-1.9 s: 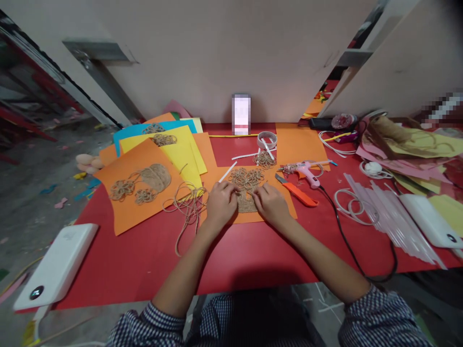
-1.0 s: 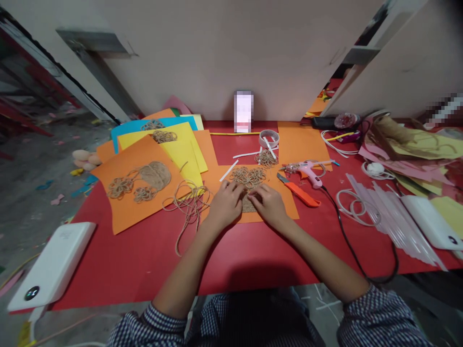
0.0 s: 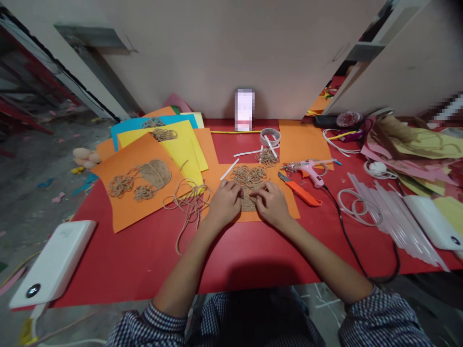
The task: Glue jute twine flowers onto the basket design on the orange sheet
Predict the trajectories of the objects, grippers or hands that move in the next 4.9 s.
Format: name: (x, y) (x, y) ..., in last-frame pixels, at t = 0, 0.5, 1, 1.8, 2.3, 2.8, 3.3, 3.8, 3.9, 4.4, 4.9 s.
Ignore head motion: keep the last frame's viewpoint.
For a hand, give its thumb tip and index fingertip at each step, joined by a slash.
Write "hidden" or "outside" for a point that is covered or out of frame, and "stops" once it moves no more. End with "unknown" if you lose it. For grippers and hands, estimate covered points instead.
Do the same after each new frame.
left hand: (237, 196)/(243, 198) (236, 196)/(243, 198) (237, 196)/(242, 198) (248, 193)/(244, 194) (241, 195)/(245, 193) (243, 200)/(252, 198) (243, 200)/(253, 197) (241, 199)/(251, 195) (242, 200)/(251, 196) (239, 198)/(248, 194) (253, 177)/(257, 175)
right hand: (258, 196)/(251, 196) (258, 195)/(251, 194) (258, 194)/(250, 191) (253, 196)/(255, 194) (252, 194)/(254, 191) (263, 195)/(258, 194) (258, 195)/(255, 194) (260, 195)/(254, 195) (260, 195)/(254, 194) (264, 187)/(260, 185) (265, 190)/(258, 186)

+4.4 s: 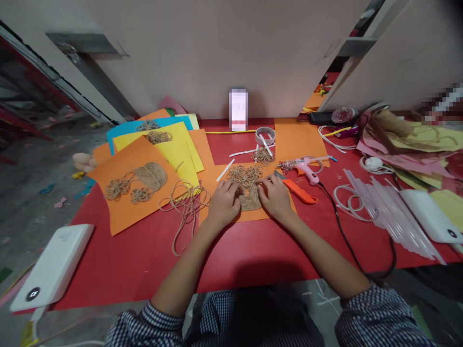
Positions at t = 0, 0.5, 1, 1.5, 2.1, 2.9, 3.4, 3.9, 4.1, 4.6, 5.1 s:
pink hot glue gun: (303, 168) (303, 168) (303, 168) (303, 168) (303, 168) (303, 168) (302, 165) (295, 156) (268, 167) (263, 170) (262, 169)
left hand: (235, 197)/(243, 194) (248, 176)/(253, 175) (249, 175)/(247, 177) (236, 188)/(235, 190) (240, 192)/(240, 193) (241, 195)/(242, 197) stops
right hand: (260, 186)/(256, 184) (260, 189)/(254, 186) (260, 189)/(254, 187) (259, 192)/(250, 191) (253, 193)/(249, 191) (253, 193)/(247, 191) (299, 170)/(315, 166) (292, 168)/(298, 158) (275, 177)/(275, 164) (270, 181)/(269, 168) (271, 181)/(268, 167)

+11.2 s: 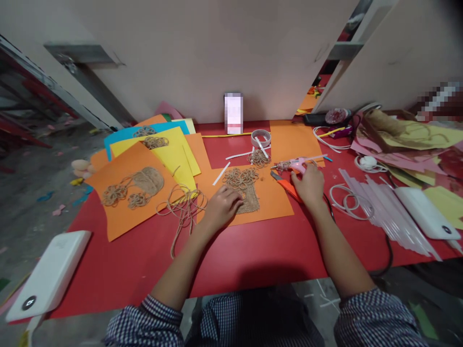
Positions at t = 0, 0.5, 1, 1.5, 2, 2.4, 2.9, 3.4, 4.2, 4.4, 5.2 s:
left hand: (243, 200)/(242, 202) (244, 201)/(243, 201) (244, 200)/(243, 200) (244, 200)/(242, 200) (243, 202)/(245, 203) (242, 202)/(244, 203) (242, 201)/(243, 203) (244, 204)/(245, 204) (234, 198)/(241, 196) (234, 198)/(239, 198) (233, 202)/(245, 195)
right hand: (293, 172)/(303, 163) (249, 195)/(242, 192) (248, 195)/(242, 192) (249, 195)/(242, 193) (251, 194)/(243, 193) (253, 192)/(244, 191) (251, 192)/(243, 191) (252, 191)/(244, 191) (244, 202)/(243, 201) (243, 203)/(242, 201) (242, 189)/(242, 190)

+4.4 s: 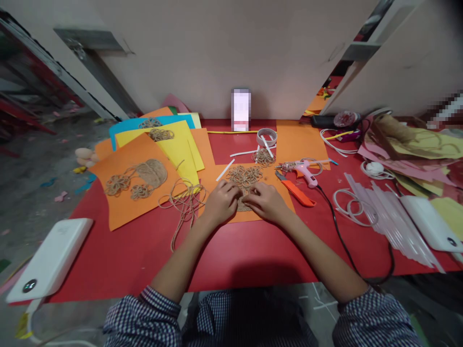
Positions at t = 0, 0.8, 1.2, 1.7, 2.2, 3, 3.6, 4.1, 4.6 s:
right hand: (246, 201)/(244, 199) (246, 188)/(245, 188) (248, 190)/(248, 191) (247, 189)/(247, 188) (258, 194)/(249, 193) (259, 193)/(250, 190) (253, 193)/(247, 190) (250, 195)/(243, 189) (251, 206)/(238, 203)

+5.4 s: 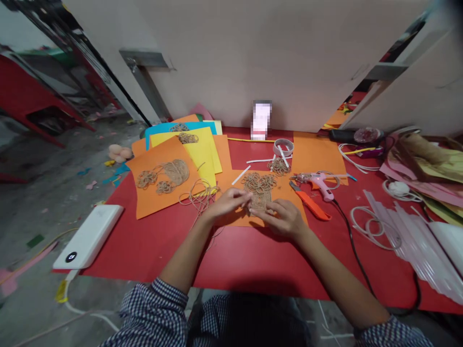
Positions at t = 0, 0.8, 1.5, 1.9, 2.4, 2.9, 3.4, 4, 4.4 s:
loose tangle of jute twine: (201, 199) (217, 215) (237, 217) (214, 211) (191, 208) (190, 205) (191, 208) (192, 210) (200, 212)
left hand: (251, 192)/(247, 203) (229, 188)/(227, 194) unknown
right hand: (261, 219)/(250, 213) (262, 206)/(253, 195) (264, 203)/(259, 205) (271, 198)/(267, 198) (276, 194)/(272, 200) (275, 207)/(281, 209) (278, 201)/(275, 204) (265, 202)/(264, 204) (291, 185)/(289, 186)

